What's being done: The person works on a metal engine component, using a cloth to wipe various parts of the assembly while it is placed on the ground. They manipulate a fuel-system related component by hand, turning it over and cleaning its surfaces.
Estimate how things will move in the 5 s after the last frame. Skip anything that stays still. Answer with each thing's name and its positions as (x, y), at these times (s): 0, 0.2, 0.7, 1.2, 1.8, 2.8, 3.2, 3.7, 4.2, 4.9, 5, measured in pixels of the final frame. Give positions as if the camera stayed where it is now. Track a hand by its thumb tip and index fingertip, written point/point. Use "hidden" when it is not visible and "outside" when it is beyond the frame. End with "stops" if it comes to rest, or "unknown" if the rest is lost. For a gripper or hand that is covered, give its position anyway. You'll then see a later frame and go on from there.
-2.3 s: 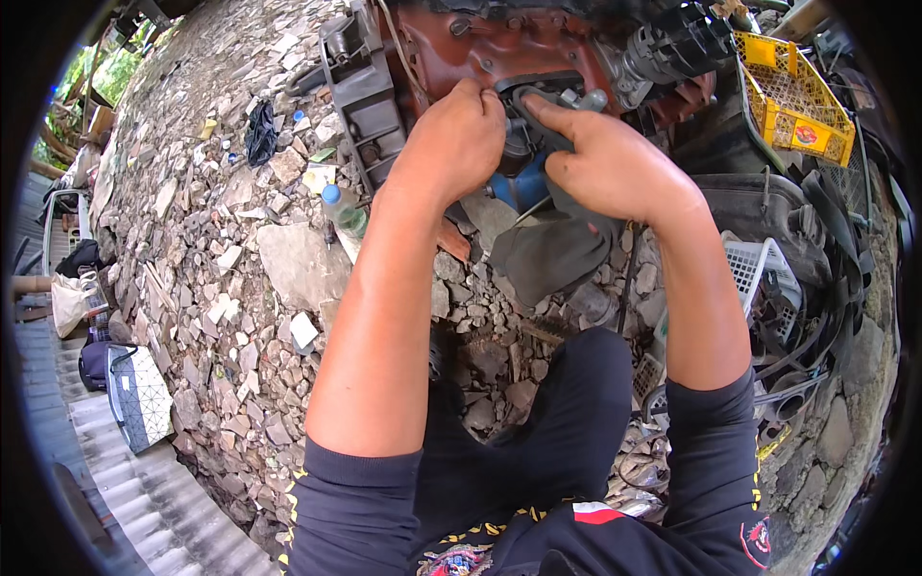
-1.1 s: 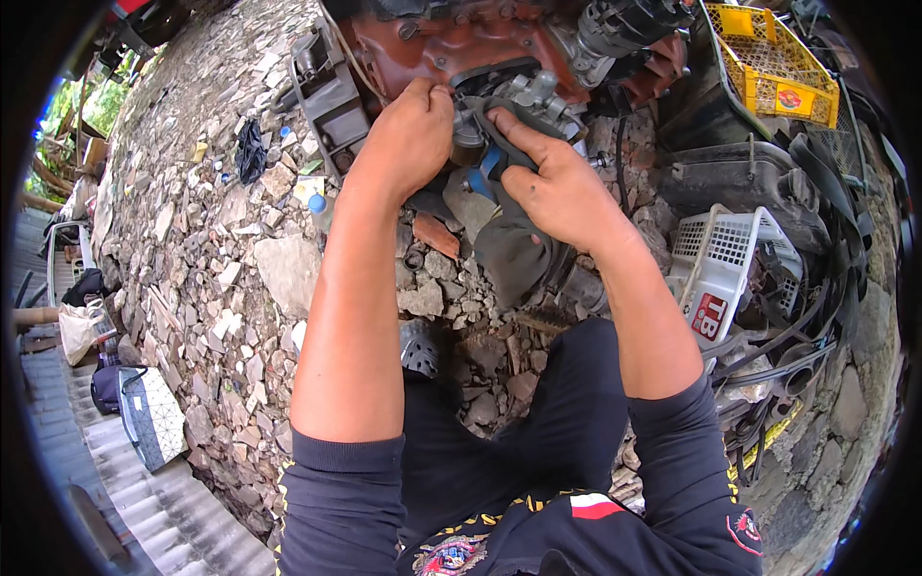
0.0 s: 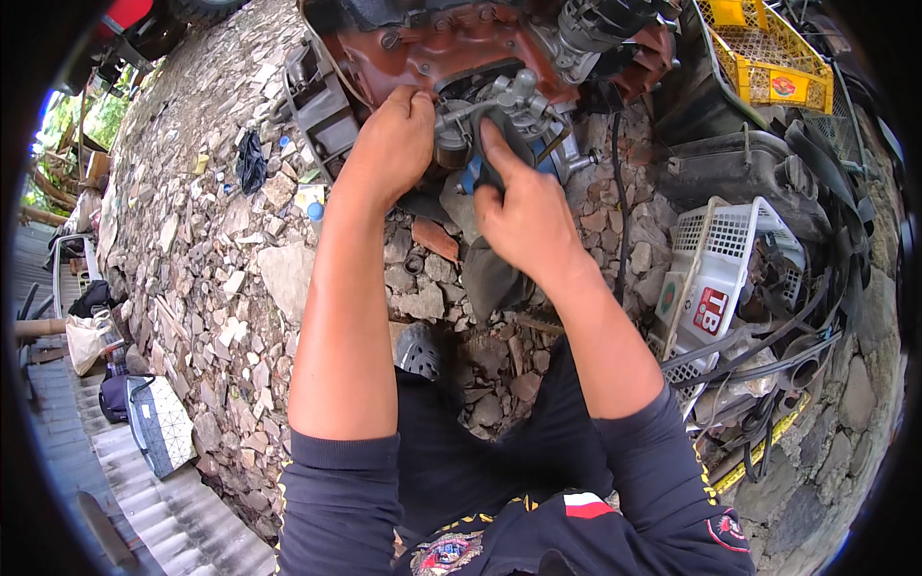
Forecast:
dark grey-green cloth: (493, 259) (499, 264) (532, 260) (544, 269) (553, 277) (503, 273) (478, 265) (469, 264) (460, 258) (361, 247) (355, 244)
grimy grey plastic cup: (588, 294) (588, 294) (588, 294) (588, 294) (588, 294) (588, 294) (588, 294) (588, 294) (586, 281) (604, 247) (612, 236)
left hand: (420, 90)/(422, 98) (422, 96)/(423, 98) (422, 89)/(424, 95) (420, 90)/(433, 98) (423, 172)/(408, 161) (397, 246)/(381, 238) (346, 213)/(333, 210) (338, 211)/(321, 202) (335, 211)/(323, 203) (161, 182)/(171, 169) (145, 184)/(154, 165)
right hand: (492, 197)/(484, 136) (500, 190)/(479, 130) (572, 166)/(559, 119) unknown

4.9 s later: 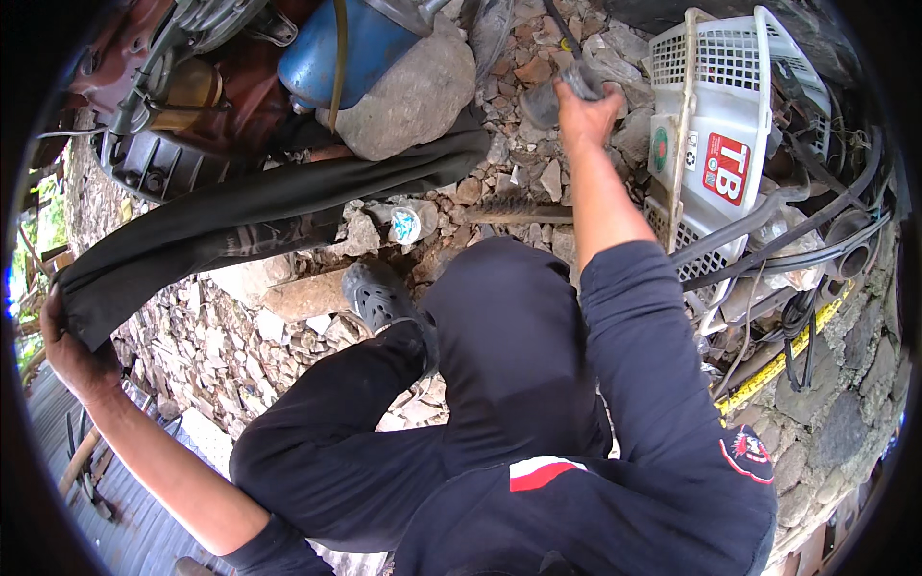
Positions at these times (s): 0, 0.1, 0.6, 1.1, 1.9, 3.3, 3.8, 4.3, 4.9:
dark grey-green cloth: (259, 209) (254, 208) (215, 229) (205, 234) (207, 244) (206, 244) (209, 235) (205, 231) (259, 196)
grimy grey plastic cup: (558, 96) (566, 80) (565, 60) stops
small thin stick: hidden hidden hidden (443, 151) hidden hidden hidden (460, 162) (381, 104)
left hand: (58, 298)/(61, 277) (52, 309)/(50, 287) (36, 342)/(35, 312) (41, 353)/(41, 328) (51, 355)/(50, 332) (66, 322)/(70, 293) (64, 299)/(69, 274) (90, 247)/(98, 226) (222, 116)/(235, 106)
right hand: (557, 85)/(611, 89) (560, 71)/(615, 70) (539, 130)/(542, 126) (466, 171)/(451, 165) (493, 172)/(474, 172) (487, 173)/(473, 174) (488, 172)/(475, 173) (462, 163)/(458, 160) (399, 108)/(372, 103)

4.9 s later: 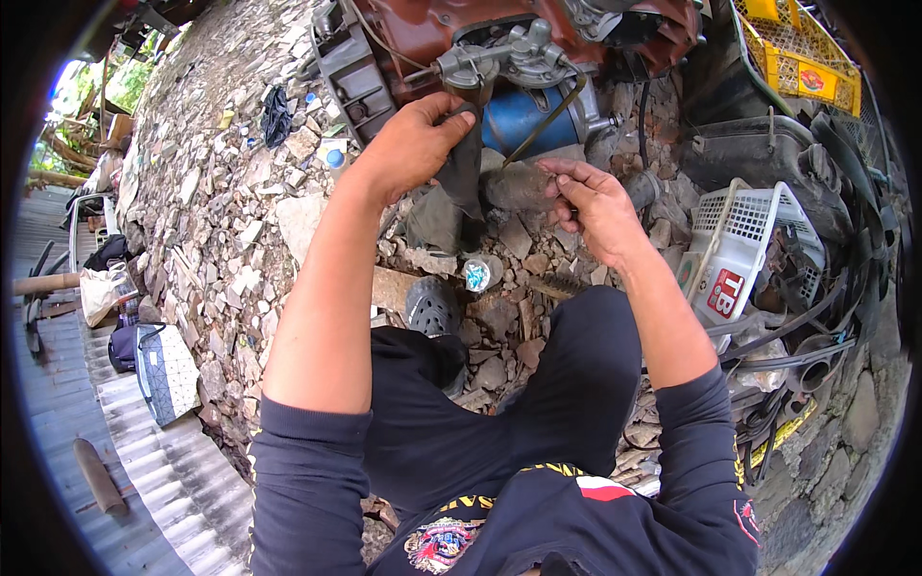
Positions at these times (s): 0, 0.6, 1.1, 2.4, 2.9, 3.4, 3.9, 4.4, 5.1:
dark grey-green cloth: (454, 180) (469, 215) (550, 134) (489, 214) (463, 200) (478, 183) (472, 169) (474, 168) (456, 180)
small thin stick: (547, 173) (524, 156) hidden hidden hidden hidden hidden hidden hidden
left hand: (476, 118)/(463, 115) (527, 128)/(522, 115) (563, 162)/(561, 133) (445, 72)/(426, 35) (491, 105)/(476, 56) (502, 110)/(480, 63) (501, 128)/(484, 80) (497, 126)/(481, 77) (502, 124)/(483, 71)
right hand: (559, 180)/(540, 169) (540, 161)/(537, 139) (580, 121)/(577, 108) (511, 74)/(527, 66) (507, 95)/(521, 86) (527, 90)/(543, 80) (510, 84)/(514, 83) (511, 90)/(521, 82) (500, 81)/(513, 74)

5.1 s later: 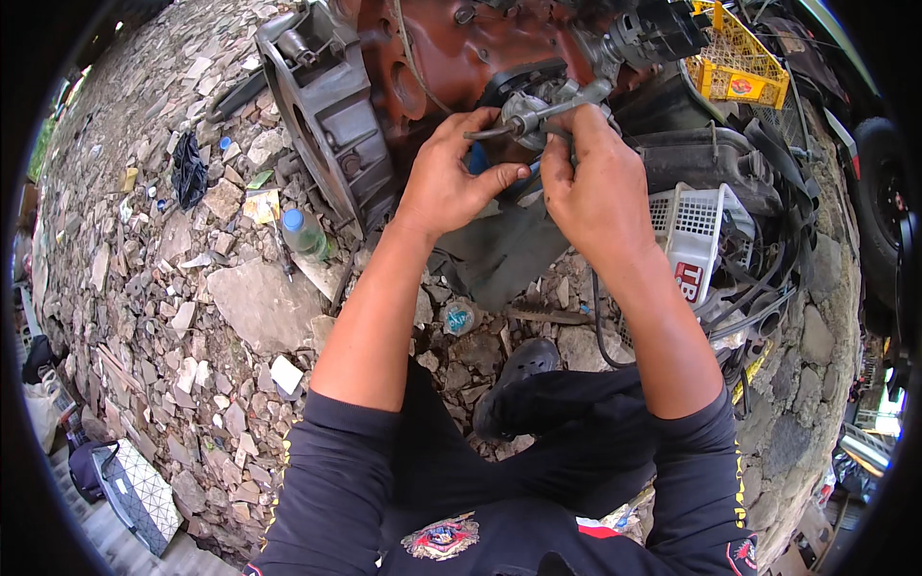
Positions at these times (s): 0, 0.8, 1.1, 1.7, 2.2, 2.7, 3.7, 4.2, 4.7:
dark grey-green cloth: (507, 248) (509, 249) (508, 248) (504, 249) (492, 256) (514, 250) (560, 230) (578, 234) (575, 241)
left hand: (525, 176)/(490, 113) (526, 172)/(489, 112) (524, 172)/(484, 111) (524, 173)/(489, 114) (518, 170)/(486, 110) (522, 175)/(486, 118) (494, 174)/(473, 140) (490, 178)/(468, 147) (489, 173)/(465, 139)
right hand: (554, 139)/(563, 131) (564, 139)/(577, 130) (560, 142)/(571, 132) (547, 143)/(560, 133) (536, 150)/(547, 144) (573, 157)/(580, 149) (543, 133)/(538, 114) (552, 132)/(555, 123) (547, 143)/(541, 124)

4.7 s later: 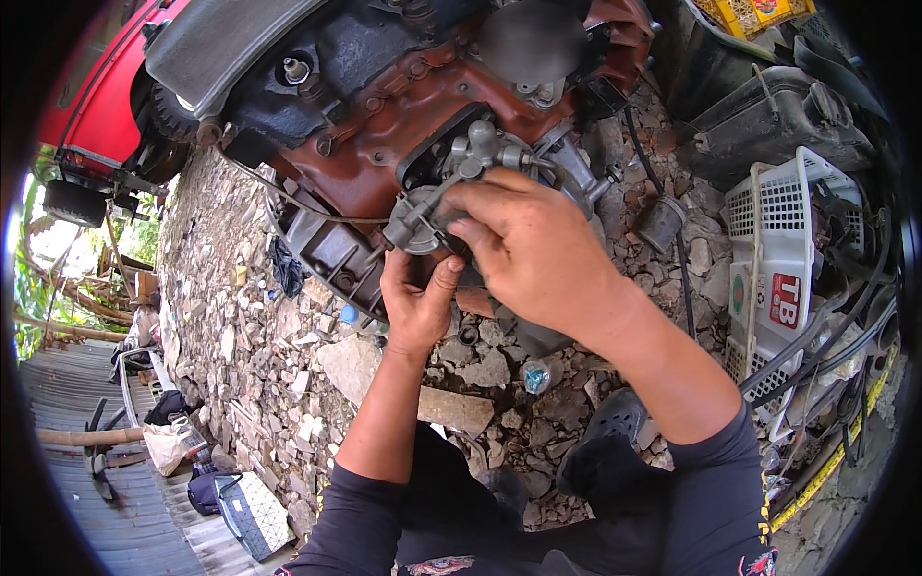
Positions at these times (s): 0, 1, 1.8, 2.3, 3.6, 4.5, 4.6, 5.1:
dark grey-green cloth: (530, 328) (521, 328) (517, 328) (533, 309) (506, 310) (510, 344) (510, 342) (481, 289)
left hand: (457, 259)/(436, 226) (462, 256)/(442, 225) (464, 257)/(443, 230) (468, 254)/(449, 226) (485, 252)/(446, 204) (462, 253)/(440, 221) (459, 251)/(440, 223) (451, 247)/(439, 240)
right hand: (463, 227)/(454, 204) (483, 219)/(474, 196) (477, 229)/(469, 202) (528, 191)/(527, 165) (493, 192)/(487, 174) (476, 220)/(496, 216) (474, 217)/(494, 212) (474, 225)/(481, 225)

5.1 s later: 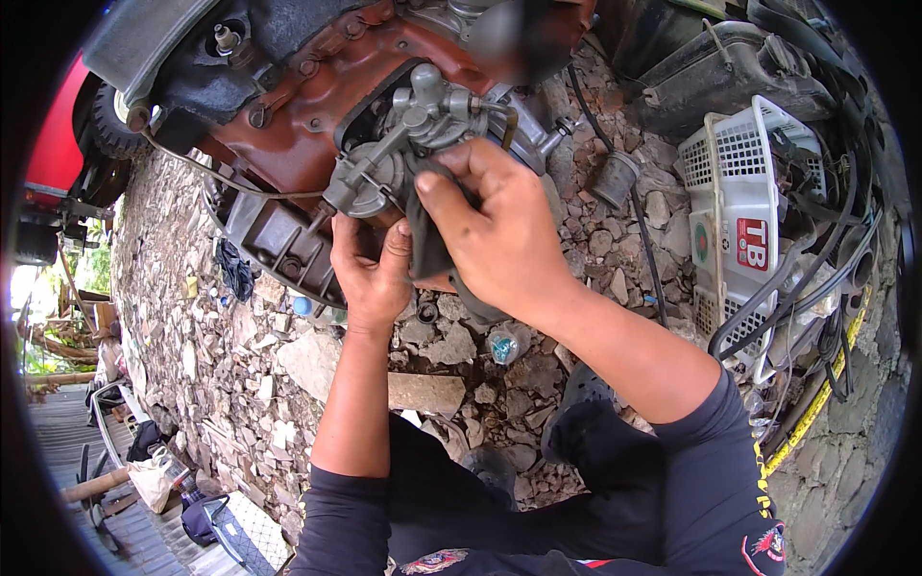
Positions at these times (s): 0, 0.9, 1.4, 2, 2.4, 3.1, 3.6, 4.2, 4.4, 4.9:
dark grey-green cloth: (439, 252) (470, 277) (479, 273) (513, 271) (506, 268) (507, 256) (490, 254) (489, 266) (478, 269) (469, 274)
left hand: (402, 214)/(388, 209) (424, 255)/(426, 234) (430, 239)/(430, 239) (441, 220)/(378, 183) (439, 218)/(402, 200) (444, 218)/(397, 189) (459, 225)/(391, 175) (466, 221)/(388, 163) (467, 218)/(385, 162) (470, 213)/(390, 157)
right hand: (426, 182)/(433, 183) (458, 261)/(463, 249) (476, 242)/(479, 225) (486, 140)/(504, 137) (490, 142)/(502, 132) (509, 152)/(504, 138) (506, 149)/(484, 124) (496, 158)/(487, 134) (478, 153)/(473, 127) (477, 145)/(474, 126)

